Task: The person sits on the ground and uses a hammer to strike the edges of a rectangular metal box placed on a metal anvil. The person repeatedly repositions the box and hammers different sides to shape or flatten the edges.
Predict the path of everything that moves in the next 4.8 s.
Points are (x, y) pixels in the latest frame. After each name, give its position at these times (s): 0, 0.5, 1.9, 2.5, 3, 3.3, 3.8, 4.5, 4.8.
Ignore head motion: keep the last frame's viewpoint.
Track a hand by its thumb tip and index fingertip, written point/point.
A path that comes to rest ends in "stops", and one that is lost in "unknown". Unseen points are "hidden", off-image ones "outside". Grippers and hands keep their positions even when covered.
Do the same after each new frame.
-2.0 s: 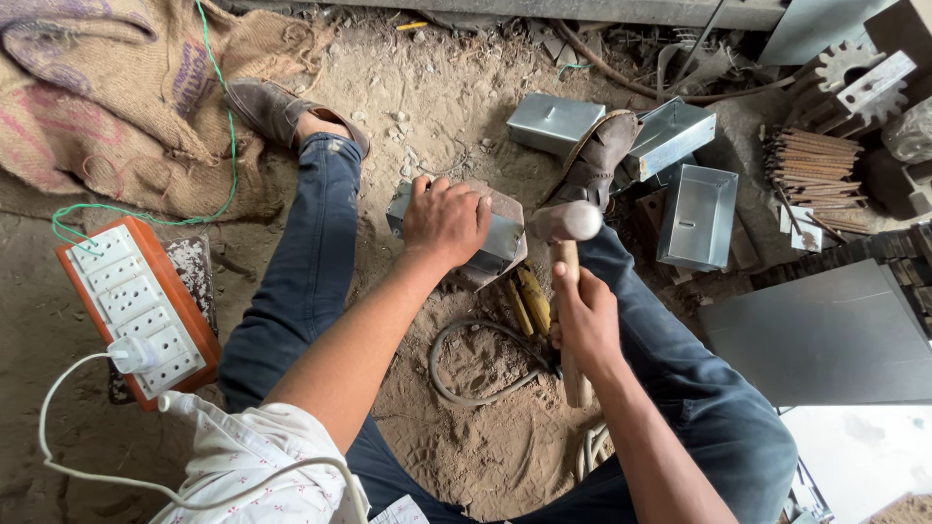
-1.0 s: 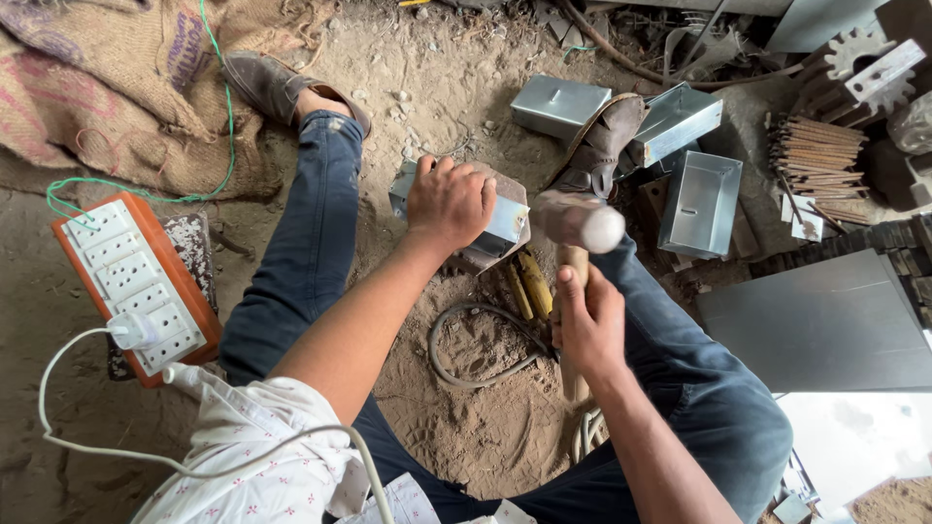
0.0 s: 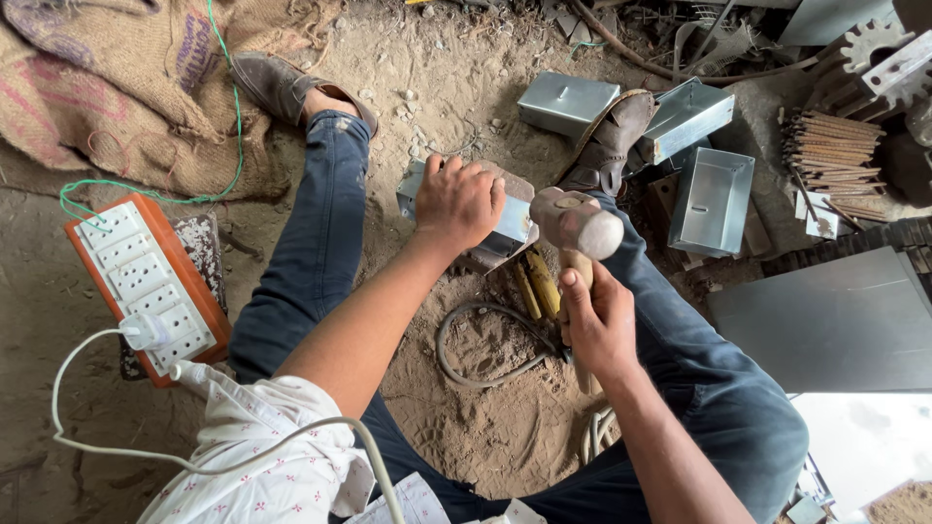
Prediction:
wooden-handled hammer: (577, 274) (573, 274) (578, 276) (563, 274) (564, 271) (554, 270) (559, 263) (574, 279) (580, 279)
rectangular sheet-metal box: (467, 207) (462, 210) (449, 211) (453, 212) (451, 211) (452, 212) (453, 211) (460, 215) (467, 211)
left hand: (499, 180)/(482, 188) (499, 184)/(478, 192) (483, 158)/(464, 181) (481, 180)/(472, 189) (481, 179)/(474, 187) (483, 182)/(472, 192) (479, 181)/(472, 193) (512, 158)/(482, 174) (520, 155)/(490, 169)
right hand: (566, 273)/(560, 283) (564, 266)/(560, 291) (564, 267)/(564, 291) (550, 275)/(551, 280) (545, 273)/(550, 283) (539, 266)/(542, 272) (543, 255)/(545, 273) (554, 276)/(556, 297) (563, 271)/(565, 290)

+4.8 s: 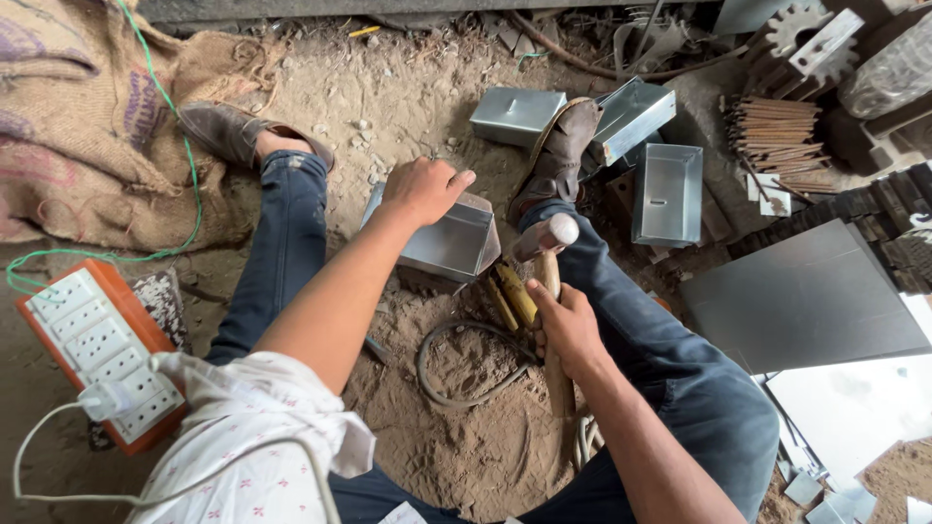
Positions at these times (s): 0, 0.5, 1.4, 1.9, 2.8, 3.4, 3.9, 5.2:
wooden-handled hammer: (548, 288) (549, 289) (519, 299) (534, 281) (546, 278) (552, 275) (581, 258) (528, 276)
rectangular sheet-metal box: (430, 236) (420, 235) (420, 250) (425, 248) (422, 259) (448, 193) (454, 200) (456, 198)
left hand: (473, 174)/(447, 191) (435, 265)/(435, 259) (451, 218)/(438, 235) (453, 220)/(438, 234) (432, 288)/(442, 245) (473, 239)/(463, 234) (480, 242)/(475, 234) (486, 242)/(479, 244)
right hand: (530, 284)/(535, 301) (527, 287)/(535, 305) (504, 297)/(511, 288) (521, 276)/(519, 295) (543, 267)/(533, 291) (547, 265)/(540, 291) (566, 260)/(563, 271) (512, 271)/(516, 290)

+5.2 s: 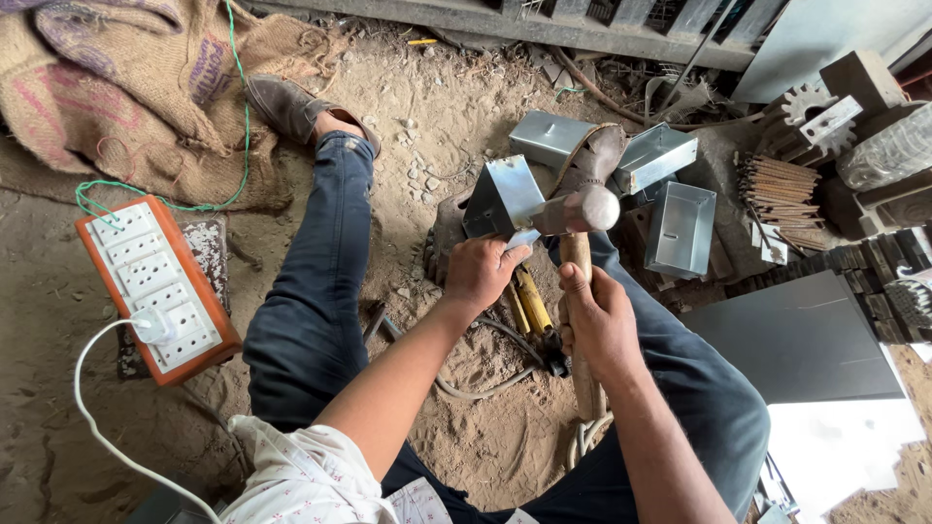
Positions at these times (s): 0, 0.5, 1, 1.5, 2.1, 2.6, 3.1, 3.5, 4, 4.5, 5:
wooden-handled hammer: (577, 274) (588, 276) (619, 259) (612, 265) (617, 264) (584, 270) (566, 283) (599, 268) (579, 275) (571, 282) (584, 287)
right hand: (566, 265)/(560, 288) (571, 266)/(576, 270) (608, 262)/(595, 275) (607, 259)/(590, 284) (611, 260)/(594, 287) (577, 262)/(570, 289) (554, 291)/(554, 308) (586, 263)/(575, 276) (565, 279)/(562, 289) (559, 286)/(560, 305) (574, 290)/(566, 307)

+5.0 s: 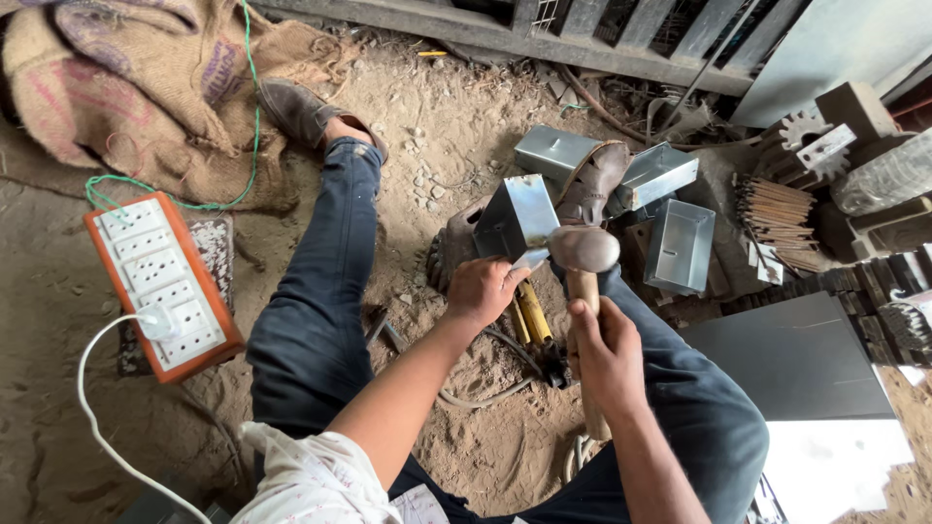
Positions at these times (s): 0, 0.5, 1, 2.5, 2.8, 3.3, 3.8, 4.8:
wooden-handled hammer: (584, 300) (609, 312) (608, 311) (582, 291) (593, 293) (501, 338) (489, 334) (525, 327)
rectangular sheet-metal box: (517, 224) (520, 286) (521, 307) (507, 228) (505, 229) (497, 231) (471, 218) (468, 219)
left hand: (524, 266)/(512, 276) (533, 318)/(517, 326) (537, 336)/(507, 352) (520, 268)/(516, 264) (515, 270)/(511, 265) (503, 265)/(499, 271) (483, 261)/(476, 261) (473, 262)/(468, 264)
right hand: (574, 303)/(566, 319) (610, 310)/(588, 322) (609, 308)/(585, 321) (573, 293)/(561, 305) (592, 289)/(578, 311) (476, 341)/(492, 345) (464, 338)/(477, 339) (501, 329)/(513, 336)

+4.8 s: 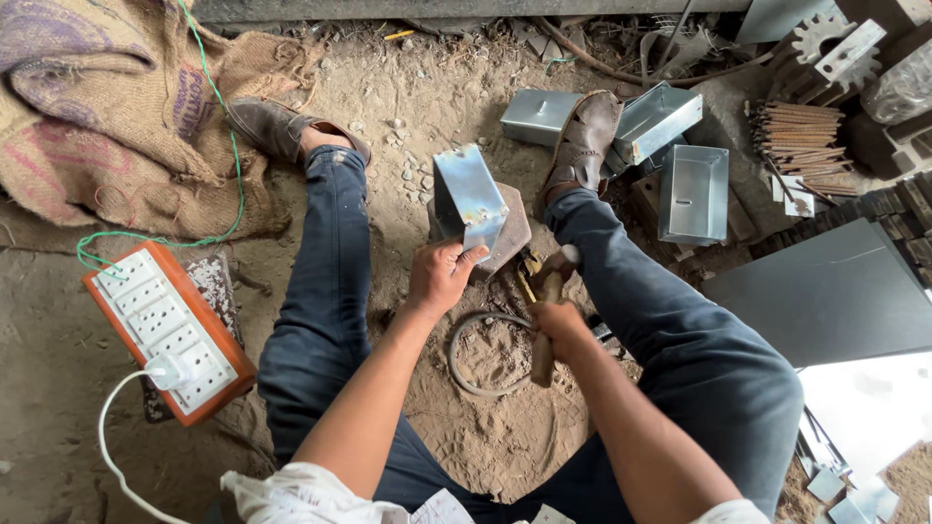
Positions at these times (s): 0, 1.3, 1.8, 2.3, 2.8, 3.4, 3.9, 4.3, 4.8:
wooden-handled hammer: (550, 301) (590, 198) (556, 231) (554, 357) (546, 390) (542, 400) (526, 405) (515, 419) (515, 419)
rectangular sheet-metal box: (470, 202) (473, 182) (473, 186) (447, 192) (444, 285) (440, 292) (445, 293) (516, 343) (505, 364)
left hand: (483, 246)/(479, 249) (486, 223)/(485, 225) (491, 225)/(487, 230) (444, 220)/(456, 221) (385, 265)/(407, 283) (382, 270)/(399, 297) (385, 273)/(407, 300) (506, 363)/(484, 375) (517, 332)/(585, 305)
right hand: (526, 307)/(540, 311) (578, 218)/(576, 227) (553, 250)/(554, 262) (539, 359)/(548, 379) (527, 383)/(533, 406) (520, 416)/(543, 392) (511, 397)/(526, 355) (580, 327)/(528, 336) (523, 349)/(533, 315)

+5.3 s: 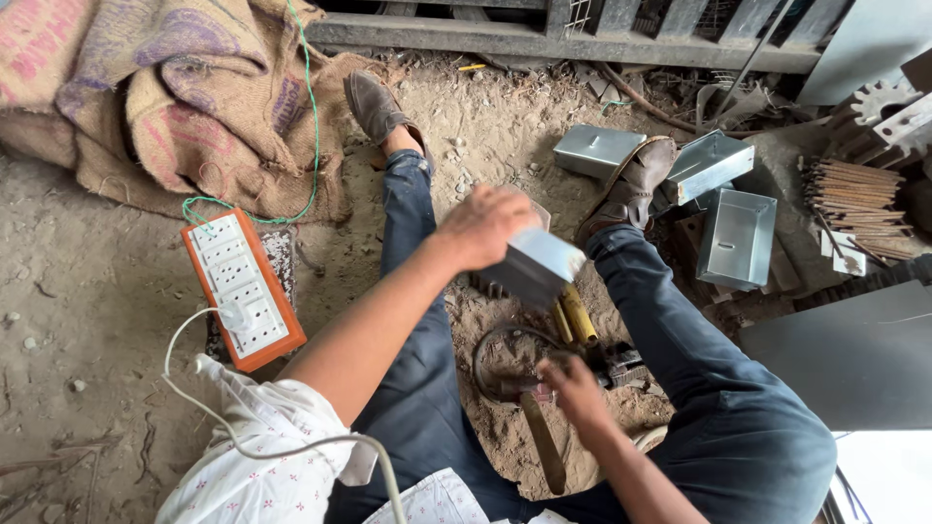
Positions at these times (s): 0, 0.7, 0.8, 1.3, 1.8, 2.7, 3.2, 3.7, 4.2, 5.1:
wooden-handled hammer: (534, 421) (537, 407) (541, 391) (585, 254) (567, 255) (568, 240) (568, 334) (529, 402) stops
rectangular sheet-metal box: (527, 255) (483, 224) (480, 223) (484, 226) (482, 222) (484, 224) (480, 226) stops
left hand: (509, 228)/(534, 230) (476, 237)/(494, 199) (478, 231)/(493, 199) (483, 220)/(487, 206) (478, 214)/(486, 209) (484, 223)/(494, 202) (483, 226)/(491, 202) (499, 265)/(515, 203) (529, 276)/(534, 221) (546, 290)/(532, 286)
right hand: (539, 365)/(550, 361) (525, 420)/(538, 399) (536, 415)/(551, 381) (575, 295)/(586, 291) (559, 294)/(580, 298) (569, 270)/(582, 274) (576, 377)/(583, 376) (527, 405)/(550, 403) (538, 405)/(546, 393) (539, 410)/(544, 395)

